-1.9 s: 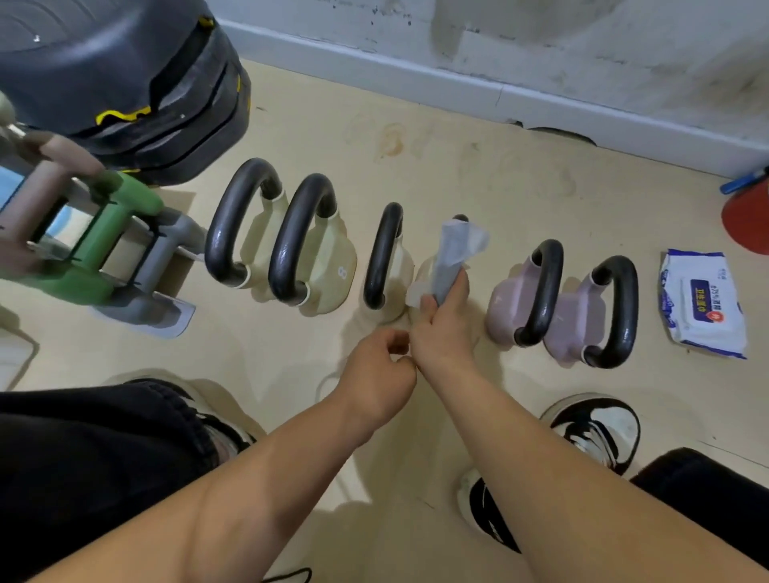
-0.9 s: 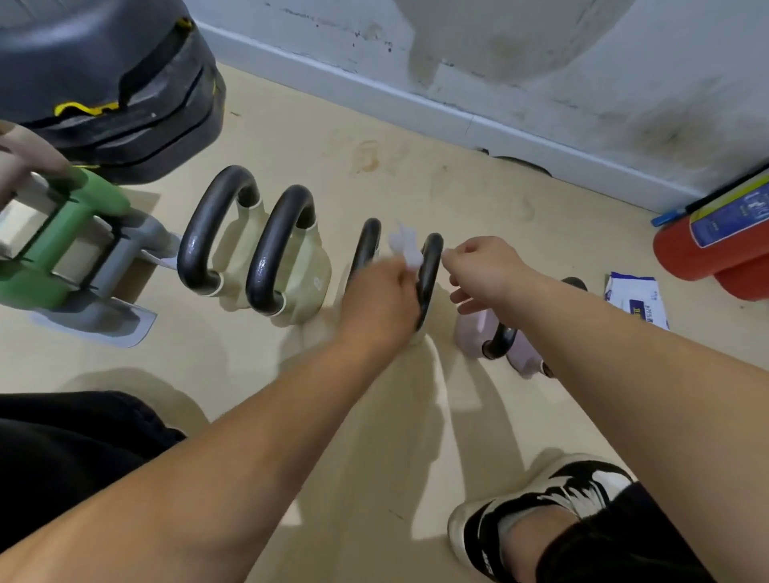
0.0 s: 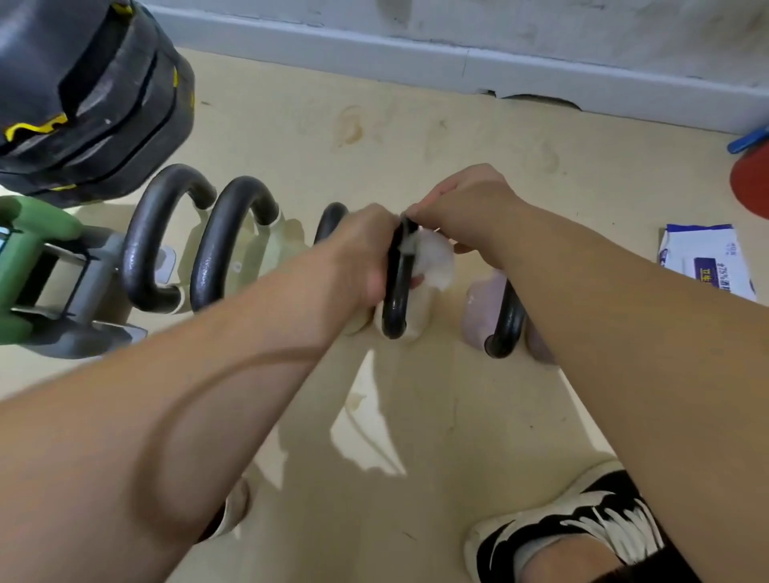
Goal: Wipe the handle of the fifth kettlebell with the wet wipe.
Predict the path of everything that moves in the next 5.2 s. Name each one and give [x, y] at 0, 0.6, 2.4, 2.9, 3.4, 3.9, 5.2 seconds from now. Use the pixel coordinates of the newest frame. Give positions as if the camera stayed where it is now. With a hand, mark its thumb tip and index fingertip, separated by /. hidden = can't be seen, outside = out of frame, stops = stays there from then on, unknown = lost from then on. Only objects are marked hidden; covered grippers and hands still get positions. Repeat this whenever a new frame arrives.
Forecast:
white wet wipe: [430, 256] [533, 234] [508, 262] [502, 244] [506, 275] [491, 266] [538, 274]
left hand: [393, 240]/[415, 237] [541, 273]/[532, 285] [483, 341]/[473, 297] unknown
right hand: [413, 211]/[423, 217] [535, 232]/[532, 238] [503, 276]/[521, 268] [503, 253]/[508, 247] [502, 280]/[515, 278] [507, 269]/[516, 267] [523, 237]/[543, 242]

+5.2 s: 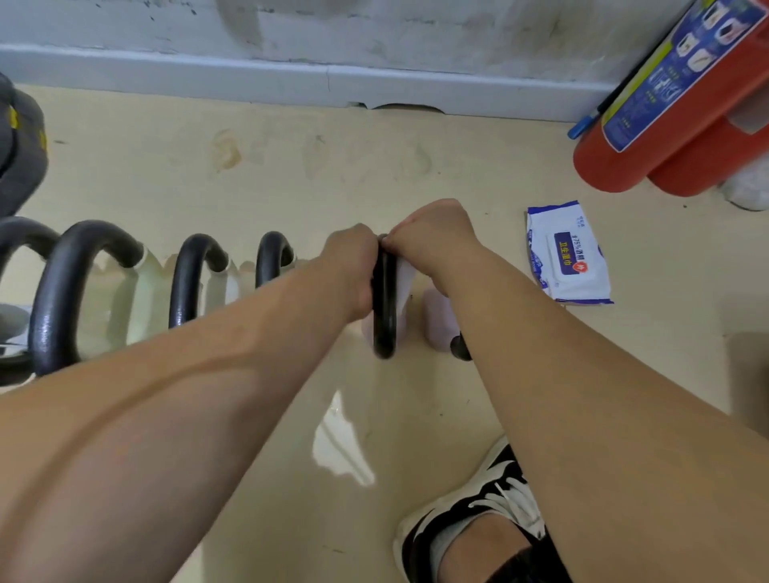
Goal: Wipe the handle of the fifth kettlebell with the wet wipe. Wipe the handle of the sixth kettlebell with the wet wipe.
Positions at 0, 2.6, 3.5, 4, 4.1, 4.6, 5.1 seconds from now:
white wet wipe: [401, 274] [359, 243] [381, 317] [442, 245] [463, 238] hidden hidden
left hand: [383, 253]/[396, 251] [341, 345]/[339, 302] [389, 317]/[389, 319] [424, 251]/[430, 264] [458, 245]/[460, 251] [490, 286]/[489, 251] [482, 302]/[487, 265]
right hand: [388, 241]/[402, 243] [355, 270]/[351, 261] [376, 305]/[372, 321] [477, 265]/[476, 274] [476, 266]/[472, 273] [481, 241]/[468, 258] [511, 243]/[501, 259]

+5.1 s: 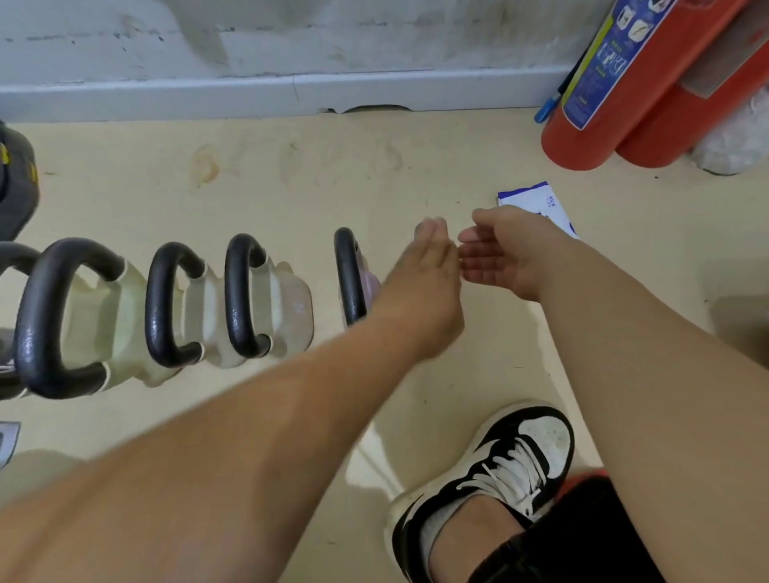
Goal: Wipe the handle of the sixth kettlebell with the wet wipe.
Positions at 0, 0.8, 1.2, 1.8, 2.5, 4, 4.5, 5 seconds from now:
white wet wipe: hidden [410, 265] [417, 304] [410, 291] hidden [443, 220] [424, 247] [445, 246]
left hand: [444, 284]/[449, 249] [390, 301]/[405, 272] [395, 332]/[412, 296] [407, 278]/[409, 294] [440, 348]/[457, 301] [440, 231]/[442, 230] [441, 259]/[433, 218] [433, 251]/[446, 240]
right hand: [468, 225]/[460, 240] [413, 224]/[410, 250] [443, 281]/[436, 304] [433, 250]/[433, 280] [417, 226]/[416, 230] [452, 169]/[442, 208] [427, 223]/[433, 237] [458, 231]/[449, 230]

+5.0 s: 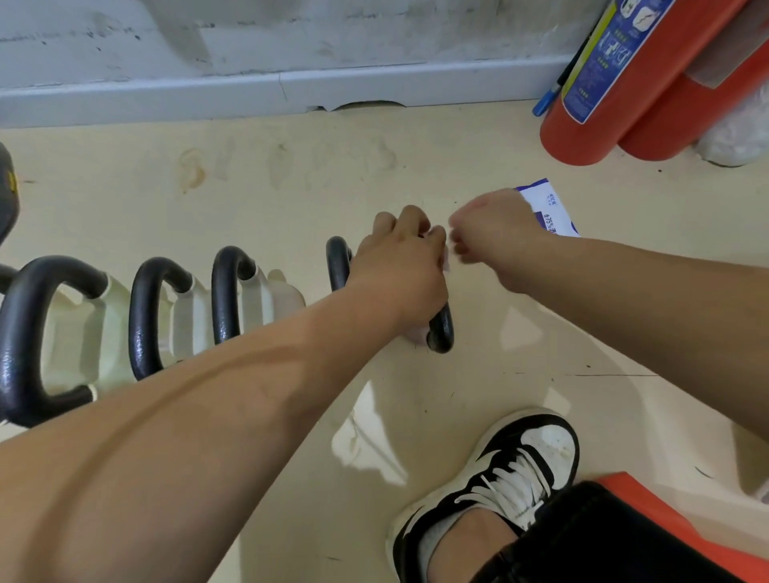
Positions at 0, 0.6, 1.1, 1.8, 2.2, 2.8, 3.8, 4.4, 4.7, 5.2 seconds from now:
white wet wipe: [442, 255] [408, 278] [466, 335] [423, 279] [428, 293] hidden [404, 259] [383, 267] [372, 271] [354, 278]
left hand: [430, 261]/[443, 248] [392, 300]/[399, 257] [393, 359]/[405, 330] [428, 298]/[437, 277] [425, 302]/[436, 274] [433, 266]/[436, 267] [397, 260]/[400, 241] [450, 321]/[435, 315] [436, 327]/[424, 322] [354, 283]/[366, 267]
right hand: [456, 238]/[446, 236] [427, 258]/[412, 263] [475, 320]/[452, 308] [447, 249]/[461, 267] [463, 242]/[470, 269] [457, 233]/[457, 262] [456, 243]/[456, 288] [405, 249]/[444, 276] [412, 253]/[446, 284] [417, 254]/[447, 265]

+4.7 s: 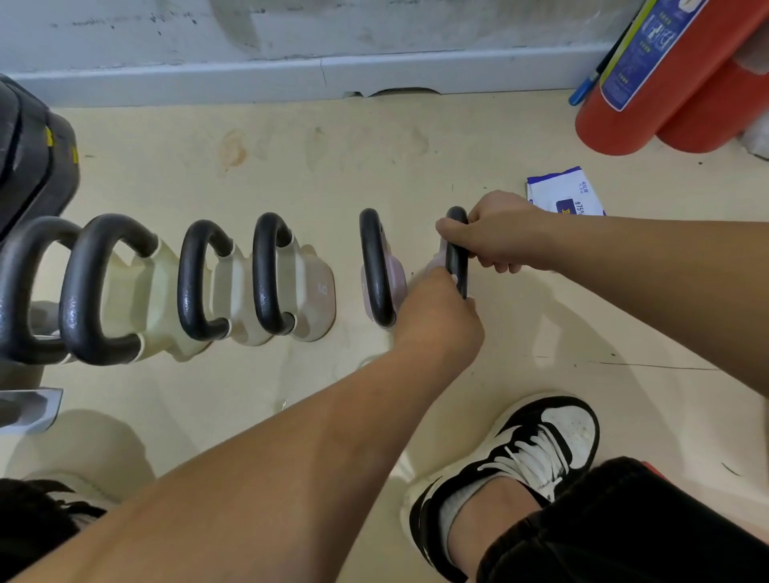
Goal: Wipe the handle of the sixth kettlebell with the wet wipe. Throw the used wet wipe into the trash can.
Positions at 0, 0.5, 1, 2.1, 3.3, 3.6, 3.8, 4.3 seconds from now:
white wet wipe: [405, 234] [388, 240] [463, 272] [387, 279] [247, 334] outside outside hidden
left hand: [463, 295]/[451, 291] [388, 243]/[400, 231] [466, 282]/[454, 271] [392, 284]/[366, 275] [229, 337]/[241, 327] outside outside unknown
right hand: [443, 225]/[474, 258] [448, 227]/[476, 238] [443, 225]/[473, 240] [350, 216]/[366, 209] [243, 258]/[262, 273] outside outside unknown

